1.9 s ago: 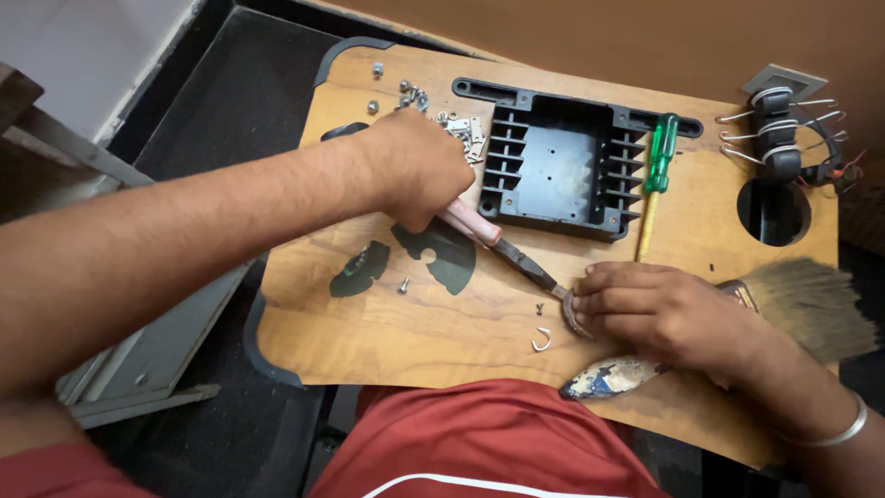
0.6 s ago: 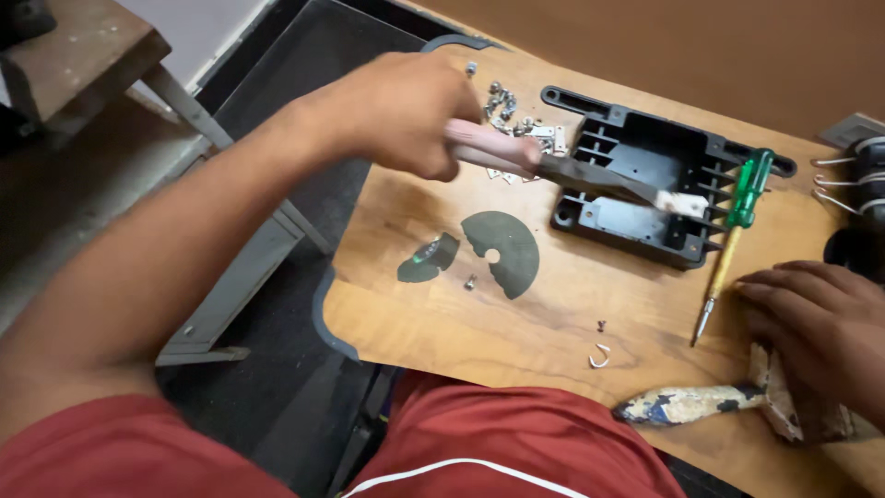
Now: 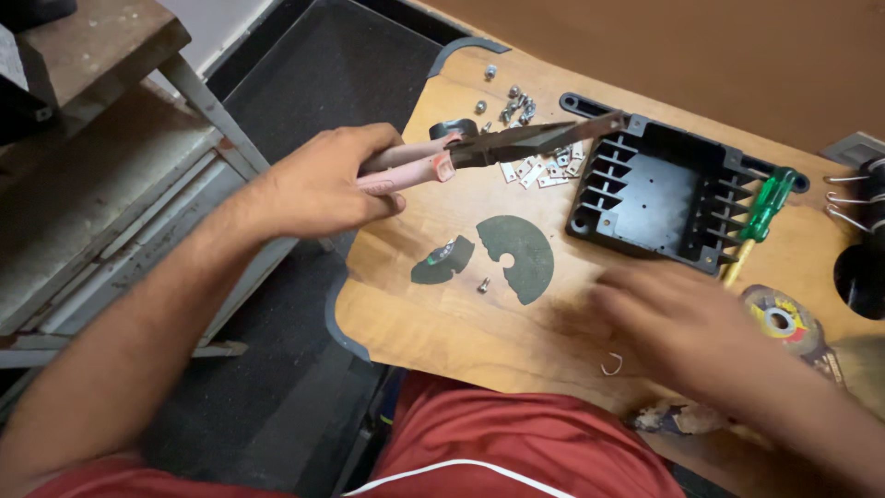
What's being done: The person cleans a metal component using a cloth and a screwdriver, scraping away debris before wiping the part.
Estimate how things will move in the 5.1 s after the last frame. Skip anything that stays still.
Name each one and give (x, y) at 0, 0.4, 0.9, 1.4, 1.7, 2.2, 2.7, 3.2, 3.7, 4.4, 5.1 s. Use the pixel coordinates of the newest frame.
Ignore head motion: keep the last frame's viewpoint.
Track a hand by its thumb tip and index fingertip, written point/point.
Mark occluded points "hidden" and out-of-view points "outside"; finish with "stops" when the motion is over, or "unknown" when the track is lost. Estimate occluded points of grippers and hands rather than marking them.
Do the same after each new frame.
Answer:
pink-handled pliers: (445, 158) (460, 146) (568, 206) (611, 278) (611, 277) (613, 278) (613, 277) (618, 276) (615, 278) (623, 278) (623, 276)
small metal terminal plate: (602, 125) (629, 74) (727, 169) (714, 262) (711, 262) (706, 261) (714, 258) (706, 261) (715, 257) (725, 256) (714, 257)
small dark green abrasive disc fragment: (442, 260) (430, 255) (773, 248) (731, 251) (723, 261) (714, 271) (725, 254) (718, 269) (727, 256) (740, 253) (725, 251)
left hand: (397, 205)/(394, 168) (424, 201)/(407, 173) (503, 236)/(496, 215) (565, 322)/(533, 299) (572, 321)/(535, 302) stops
right hand: (617, 335)/(604, 295) (448, 272)/(447, 236) (790, 274)/(802, 221) (755, 260)/(743, 235) (737, 260)/(739, 241) (729, 265)/(725, 251) (745, 253)/(749, 240) (737, 259)/(745, 249) (749, 253)/(760, 250) (755, 252)/(769, 249) (746, 253)/(758, 244)

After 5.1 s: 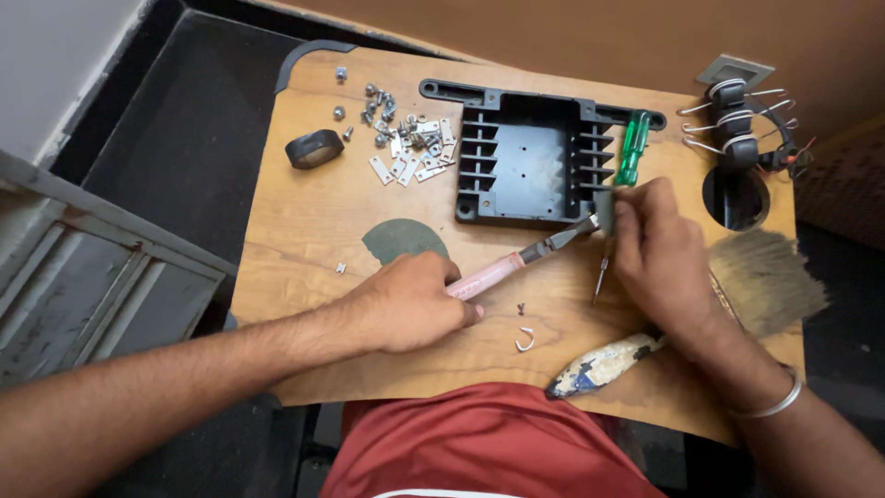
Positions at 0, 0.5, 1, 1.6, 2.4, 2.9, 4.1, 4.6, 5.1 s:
pink-handled pliers: (517, 260) (517, 262) (515, 266) (512, 236) (504, 187) (504, 186) (511, 178) stops
small metal terminal plate: (592, 221) (594, 223) (599, 222) (590, 205) (587, 199) (581, 205) (597, 199) (586, 201) (600, 195)
small dark green abrasive disc fragment: (604, 210) (608, 216) (614, 216) (602, 210) (596, 203) (592, 208) (632, 199) (599, 204) (624, 203)
left hand: (477, 316)/(449, 307) (477, 318)/(450, 307) (474, 320)/(450, 305) (478, 276)/(435, 277) (474, 196)/(461, 186) (500, 189)/(465, 181) (489, 182)/(475, 172) (475, 184)/(482, 189) (483, 189)/(467, 174)
right hand: (622, 208)/(631, 196) (621, 213)/(633, 206) (630, 209)/(639, 200) (612, 206)/(615, 193) (605, 222)/(606, 194) (590, 243)/(600, 186) (657, 193)/(646, 166) (608, 216)/(607, 178) (639, 203)/(631, 173)

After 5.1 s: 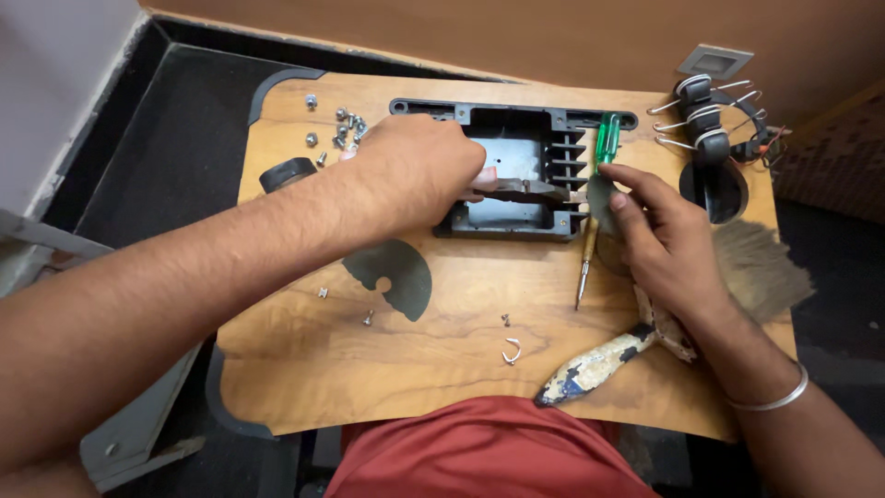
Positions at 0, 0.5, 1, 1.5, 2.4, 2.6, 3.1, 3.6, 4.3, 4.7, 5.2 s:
pink-handled pliers: (487, 184) (461, 178) (469, 177) (466, 169) (447, 245) (388, 241) (317, 256) (329, 245) stops
small metal terminal plate: (577, 196) (548, 189) (554, 189) (571, 181) (604, 227) (660, 199) (612, 228) (596, 233) (587, 224) (575, 219) (562, 232)
small dark green abrasive disc fragment: (602, 202) (597, 198) (582, 206) (601, 186) (608, 210) (654, 189) (621, 206) (604, 211) (584, 204) (588, 198) (580, 213)
left hand: (460, 199)/(444, 185) (448, 184)/(412, 180) (462, 182)/(428, 177) (463, 177)/(424, 176) (403, 255)/(397, 252) (349, 253)/(342, 255) (282, 276)/(278, 250) (300, 280)/(303, 222) (571, 238)/(553, 254) (555, 234)/(554, 247) (552, 240)/(548, 253)
right hand: (617, 201)/(607, 172) (612, 198)/(601, 167) (596, 201)/(581, 176) (623, 187)/(614, 146) (630, 222)/(624, 228) (690, 190)/(680, 191) (634, 221)/(625, 223) (616, 229)/(609, 228) (612, 212)/(593, 218) (607, 217)/(596, 180) (600, 218)/(594, 198)

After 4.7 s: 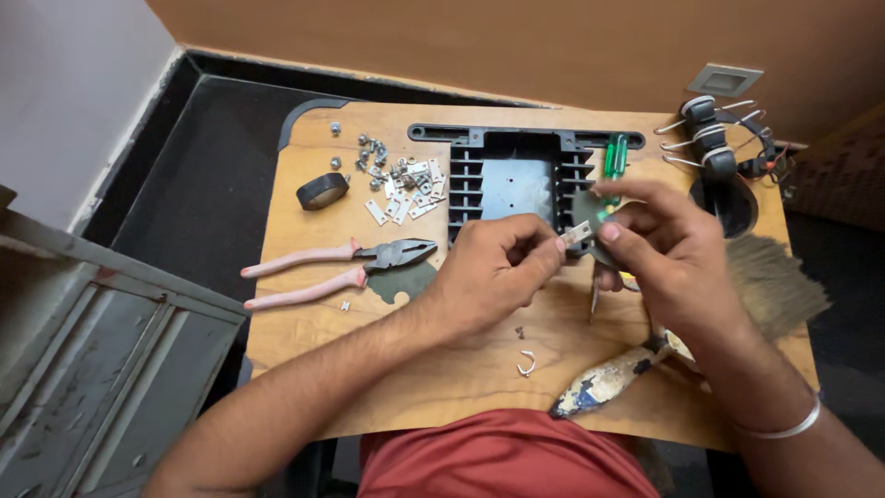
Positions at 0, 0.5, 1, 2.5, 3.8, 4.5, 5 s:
small metal terminal plate: (577, 235) (564, 247) (574, 260) (563, 253) hidden hidden hidden
small dark green abrasive disc fragment: (589, 214) (583, 228) (585, 224) (574, 250) (572, 246) (572, 260) (568, 257)
left hand: (557, 250)/(556, 261) (555, 255)/(551, 267) (564, 267)/(556, 267) (562, 261)/(557, 267) (561, 259)/(551, 265) (557, 253)/(554, 254) (554, 256)/(549, 257)
right hand: (608, 233)/(596, 197) (601, 234)/(595, 215) (602, 225)/(600, 217) (595, 247)/(594, 234) (592, 241)/(594, 231) (592, 250)/(597, 236) (589, 255)/(591, 240)

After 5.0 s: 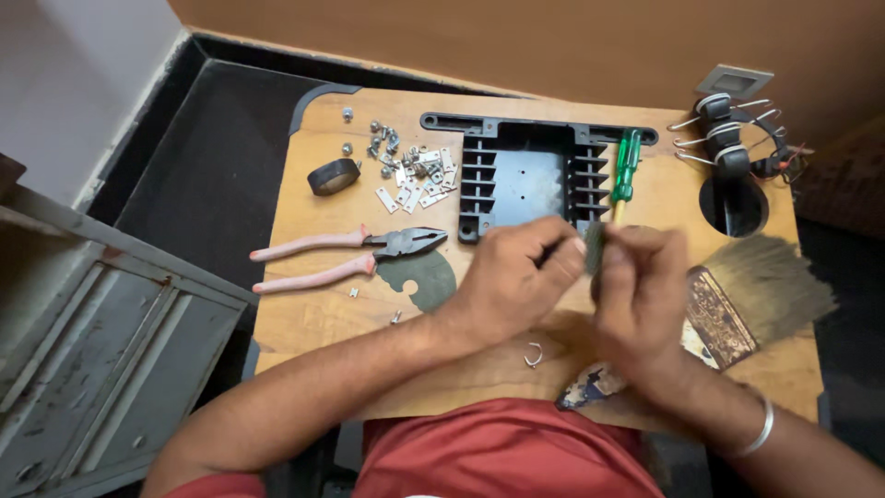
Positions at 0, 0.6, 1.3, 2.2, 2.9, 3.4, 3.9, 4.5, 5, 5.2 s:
small metal terminal plate: hidden (594, 222) (595, 260) (586, 256) hidden hidden hidden hidden hidden (588, 251)
small dark green abrasive disc fragment: (595, 249) (629, 255) (610, 248) (599, 268) (590, 261) (593, 273) (590, 271) (599, 261) (590, 269) (599, 268)
left hand: (583, 246)/(577, 248) (575, 236)/(566, 246) (592, 267)/(583, 268) (582, 256)/(569, 261) (582, 253)/(564, 260) (586, 255)/(578, 255) (583, 252)/(575, 256) stops
right hand: (616, 247)/(620, 232) (653, 236)/(636, 217) (624, 230)/(634, 225) (614, 245)/(623, 241) (605, 251)/(614, 246) (614, 244)/(625, 241) (608, 246)/(618, 241) (619, 250)/(627, 241) (610, 252)/(621, 249) (617, 249)/(624, 245)

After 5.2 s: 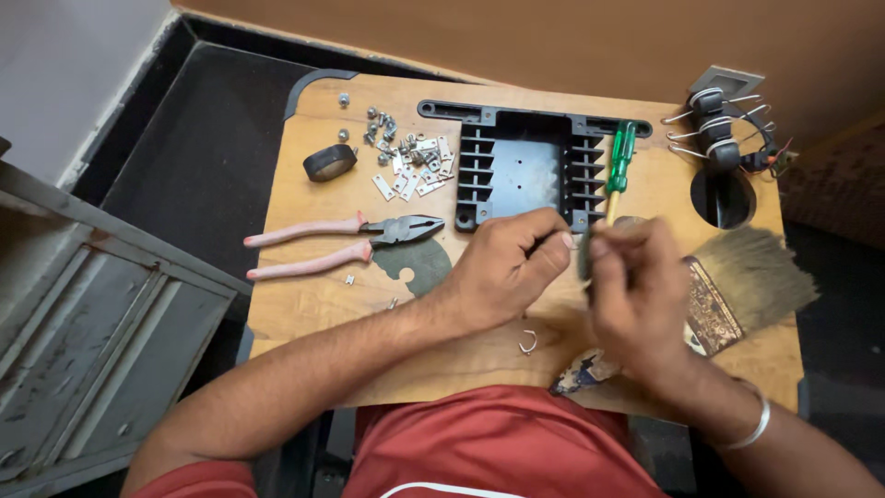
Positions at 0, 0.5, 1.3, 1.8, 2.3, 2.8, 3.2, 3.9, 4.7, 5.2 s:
small dark green abrasive disc fragment: (585, 257) (595, 232) (607, 234) (607, 232) (604, 236) (611, 241) (582, 260) (576, 262) (617, 232) (599, 284)
right hand: (603, 238)/(610, 235) (608, 222)/(616, 219) (622, 215)/(631, 211) (616, 219)/(626, 214) (621, 219)/(632, 216) (626, 227)/(633, 222) (609, 233)/(618, 232) (596, 247)/(600, 237) (593, 272)/(603, 248) (585, 261)/(578, 262)

